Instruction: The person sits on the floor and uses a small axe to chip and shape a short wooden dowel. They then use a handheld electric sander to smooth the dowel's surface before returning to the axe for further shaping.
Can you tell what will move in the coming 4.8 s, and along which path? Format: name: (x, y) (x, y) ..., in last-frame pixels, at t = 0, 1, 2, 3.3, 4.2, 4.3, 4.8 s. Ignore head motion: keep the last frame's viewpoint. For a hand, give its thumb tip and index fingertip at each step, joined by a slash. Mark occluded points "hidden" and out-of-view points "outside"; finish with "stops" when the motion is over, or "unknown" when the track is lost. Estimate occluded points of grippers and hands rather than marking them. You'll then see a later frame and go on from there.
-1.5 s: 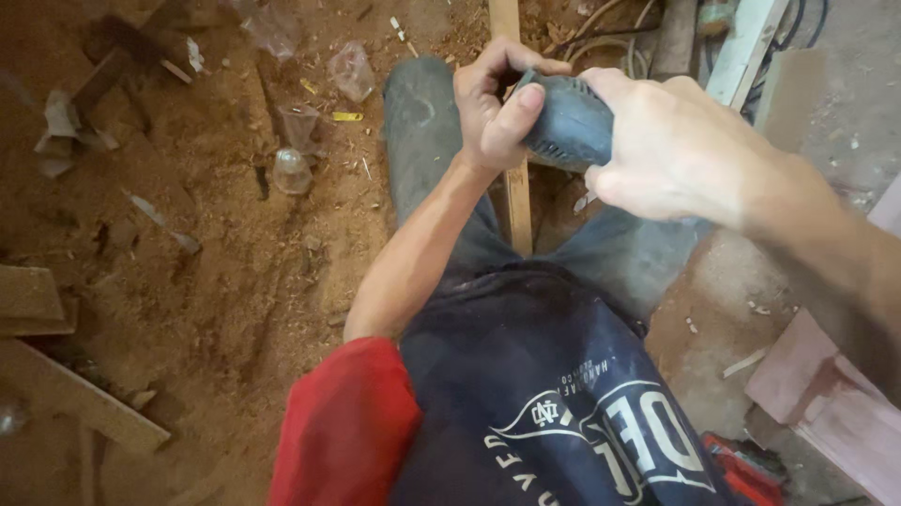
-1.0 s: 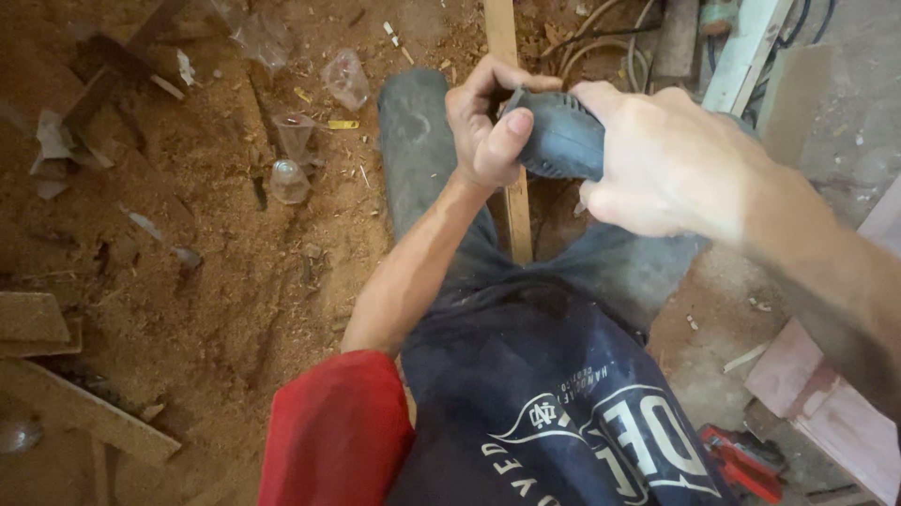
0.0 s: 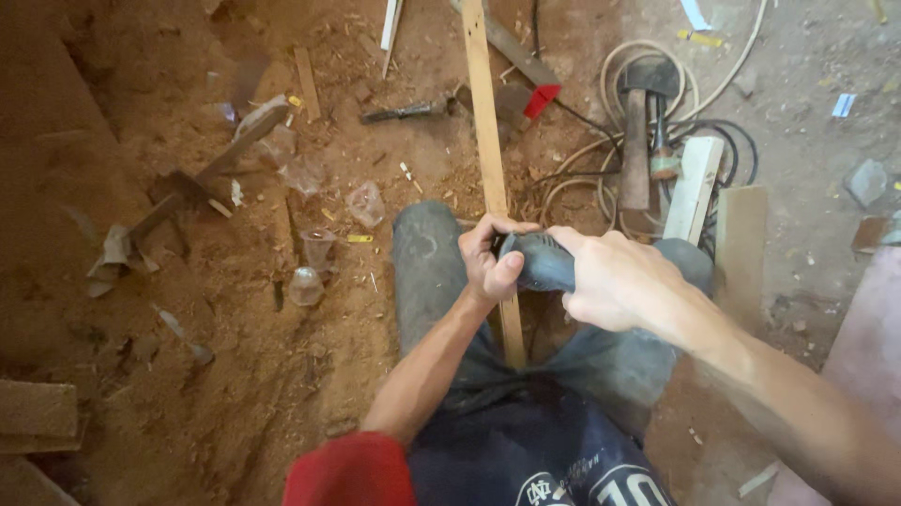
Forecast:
dark grey electric drill: (542, 263) (547, 253) (607, 167) (583, 177) stops
small axe with wooden handle: (636, 129) (636, 129) (636, 129) (614, 129) (704, 363) (693, 368) (753, 482)
chisel with frayed wooden handle: (662, 155) (662, 155) (662, 155) (618, 185) (608, 306) (603, 312) (480, 239)
long narrow wooden plank: (490, 162) (490, 162) (501, 167) (491, 180) (519, 319) stops
left hand: (518, 253)/(521, 227) (521, 236)/(522, 224) (529, 223)/(484, 199) (516, 231)/(483, 216) (558, 287)/(570, 248) (586, 340)/(603, 289) (500, 233)/(482, 204)
right hand: (578, 298)/(553, 235) (584, 300)/(570, 256) (620, 238)/(610, 171) (629, 168)/(623, 173) (664, 276)/(621, 281) (658, 276)/(616, 279) (629, 364)/(615, 313)

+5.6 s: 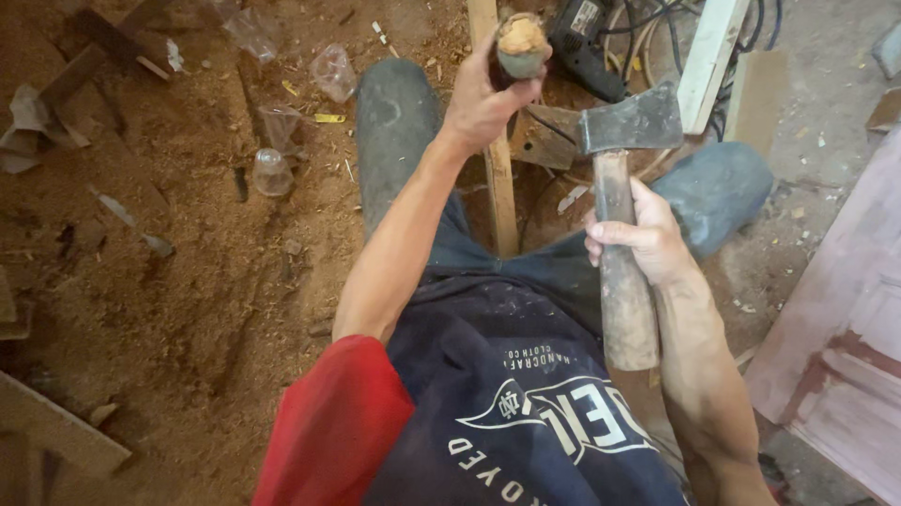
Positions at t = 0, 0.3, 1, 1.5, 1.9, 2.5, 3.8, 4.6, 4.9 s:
small axe with wooden handle: (615, 211) (612, 214) (610, 205) (616, 203) (743, 153) (693, 102) (654, 176) (637, 155) (698, 128)
chisel with frayed wooden handle: (520, 51) (505, 61) (508, 67) (512, 77) (508, 89) (455, 85) (428, 58) (507, 55) (512, 55)
left hand: (541, 86)/(533, 40) (554, 77)/(534, 49) (554, 81)/(538, 53) (556, 87)/(536, 74) (548, 109)/(535, 91) (502, 86)/(487, 83) (476, 51)/(465, 56) (546, 75)/(525, 52) (546, 73)/(521, 31)
right hand: (594, 229)/(598, 192) (589, 230)/(593, 193) (587, 228)/(598, 188) (591, 228)/(604, 191) (687, 167)/(732, 98) (639, 150)/(681, 59) (619, 181)/(631, 143) (607, 172)/(617, 145) (646, 144)/(669, 100)

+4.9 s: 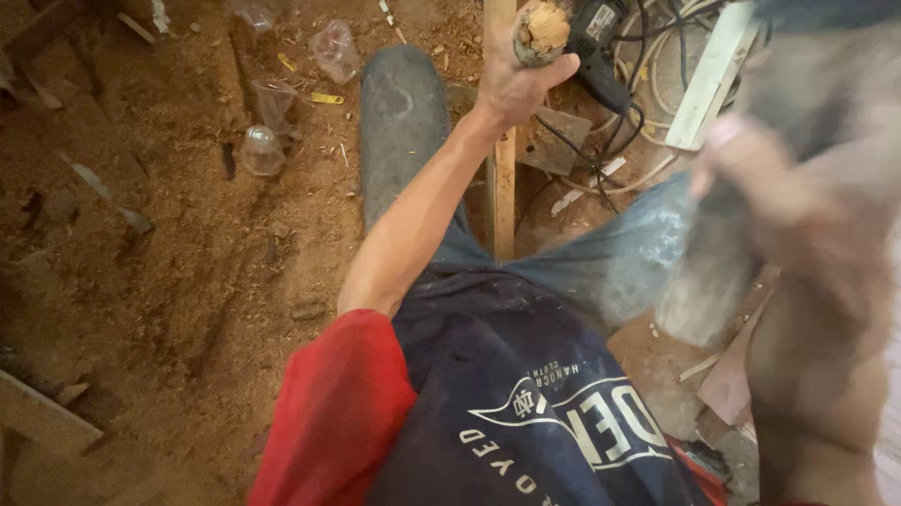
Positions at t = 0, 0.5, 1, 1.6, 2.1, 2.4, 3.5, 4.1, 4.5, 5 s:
small axe with wooden handle: (767, 141) (725, 72) (685, 57) (635, 227) (629, 245) (625, 241) (759, 179) (760, 162) (823, 147) (655, 217)
chisel with frayed wooden handle: (541, 35) (525, 32) (529, 20) (508, 8) (545, 44) (532, 50) (539, 71) (549, 86) (536, 79) (539, 44)
left hand: (570, 58)/(549, 9) (558, 49)/(547, 37) (562, 49)/(545, 28) outside (582, 26)/(562, 35) (581, 45)/(553, 58) (577, 82)/(554, 76) (571, 102)/(561, 88) (567, 93)/(552, 74) (580, 54)/(563, 52)
right hand: (697, 150)/(722, 104) (656, 88)/(709, 31) (615, 76)/outside (604, 220)/(613, 183) (601, 244)/(609, 224) (595, 236)/(604, 220) (673, 186)/(699, 175) (625, 168)/(641, 146) (623, 159)/(634, 173) (619, 220)/(629, 198)

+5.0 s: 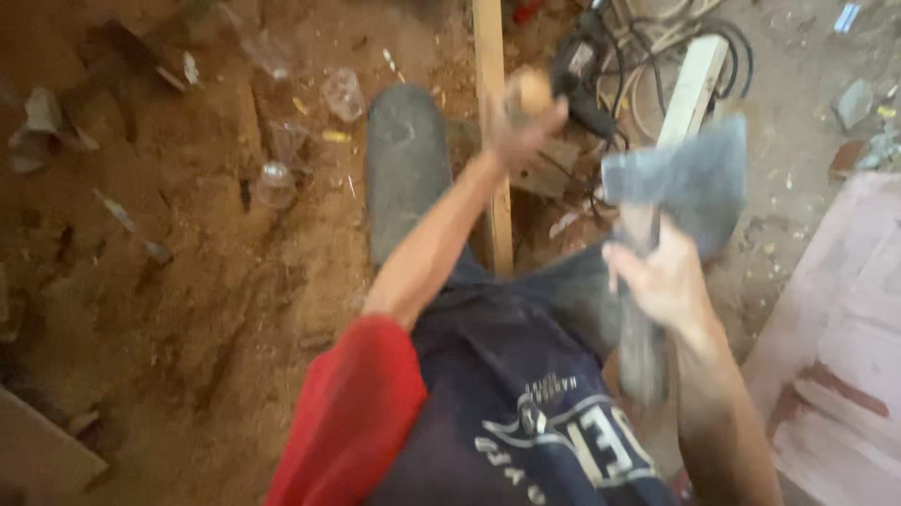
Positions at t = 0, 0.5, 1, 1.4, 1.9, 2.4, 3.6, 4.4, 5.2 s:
small axe with wooden handle: (641, 246) (625, 274) (624, 265) (633, 256) (747, 161) (645, 121) (658, 102) (597, 239) (620, 256)
chisel with frayed wooden handle: (527, 98) (540, 79) (531, 80) (528, 90) (526, 91) (516, 88) (526, 94) (505, 36) (520, 89)
left hand: (564, 105)/(549, 105) (593, 97)/(569, 89) (570, 80)/(552, 81) (565, 94)/(545, 95) (563, 97)/(543, 96) (552, 95)/(535, 100) (559, 101)/(546, 97) (540, 27)/(529, 35) (557, 91)/(545, 105)
right hand: (608, 250)/(615, 230) (599, 270)/(605, 257) (597, 264)/(602, 251) (603, 254)/(611, 238) (682, 168)/(715, 143) (600, 144)/(637, 123) (609, 118)/(629, 89) (577, 241)/(580, 229) (590, 253)/(600, 244)

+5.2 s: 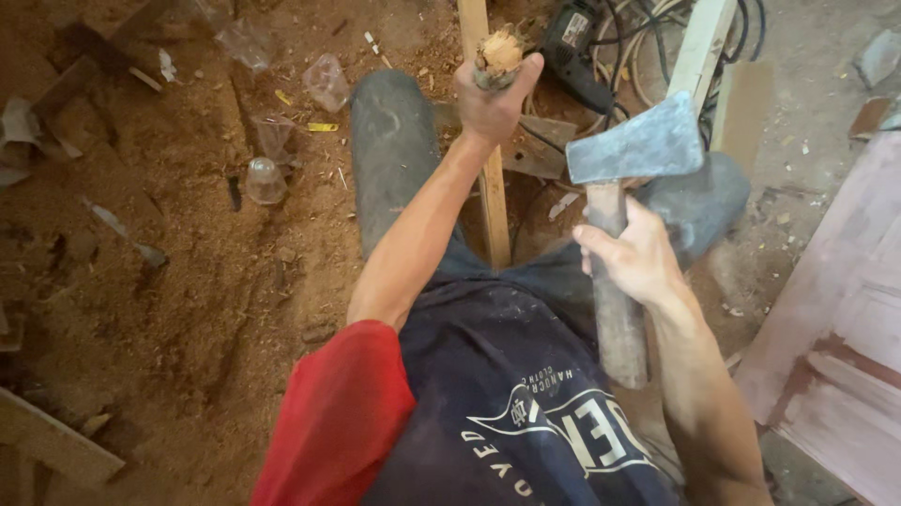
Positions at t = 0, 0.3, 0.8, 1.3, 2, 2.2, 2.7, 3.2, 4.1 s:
small axe with wooden handle: (610, 232) (682, 219) (584, 193) (571, 200) (634, 254) (624, 253) (621, 220) (592, 135) (763, 70)
chisel with frayed wooden handle: (497, 60) (478, 73) (506, 121) (497, 127) (534, 111) (511, 68) (496, 65) (490, 68) (495, 46)
left hand: (536, 60)/(525, 76) (524, 69)/(514, 76) (549, 99)/(533, 87) (540, 130)/(526, 109) (571, 98)/(543, 101) (558, 46)/(533, 68) (537, 61)/(523, 86) (523, 59)/(513, 71) (530, 50)/(518, 49)
right hand: (578, 231)/(589, 220) (639, 223)/(653, 200) (563, 187)/(587, 153) (552, 203)/(575, 154) (599, 254)/(605, 241) (594, 247)/(601, 234) (587, 220)/(597, 183) (555, 133)/(588, 98) (634, 101)/(676, 43)

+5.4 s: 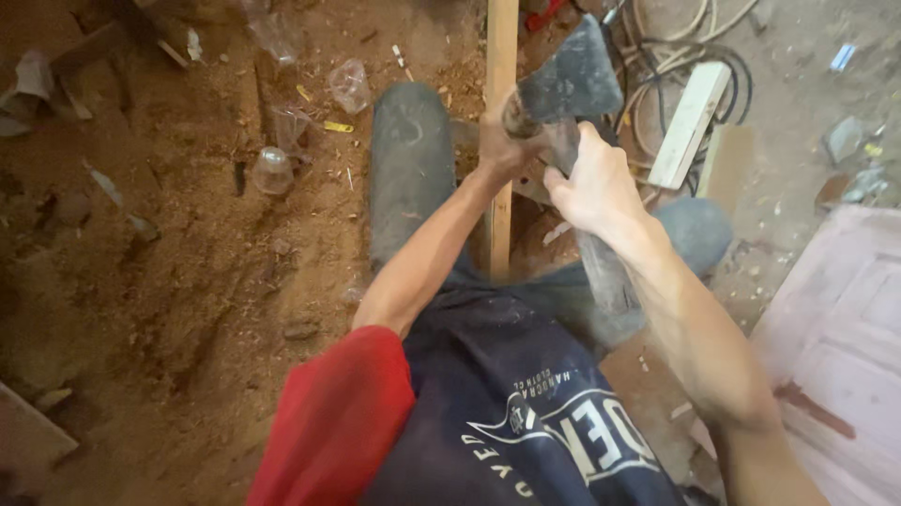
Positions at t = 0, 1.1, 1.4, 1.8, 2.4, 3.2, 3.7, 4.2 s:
small axe with wooden handle: (577, 169) (580, 267) (580, 265) (640, 241) (812, 199) (573, 214) (630, 270) (632, 258)
chisel with frayed wooden handle: (517, 115) (505, 84) (509, 72) (532, 130) (524, 109) (516, 151) (525, 186) (527, 109)
left hand: (555, 132)/(542, 113) (525, 44)/(516, 60) (543, 74)/(532, 92) (570, 127)/(553, 130) (558, 128)/(537, 110) (561, 154)/(547, 140) (571, 156)/(550, 164) (564, 114)/(556, 117)
right hand: (556, 172)/(572, 134) (559, 258)/(564, 250) (560, 261)/(563, 249) (613, 240)/(622, 219) (735, 155)/(759, 122) (560, 205)/(569, 181) (599, 252)/(605, 234) (600, 260)/(607, 246)

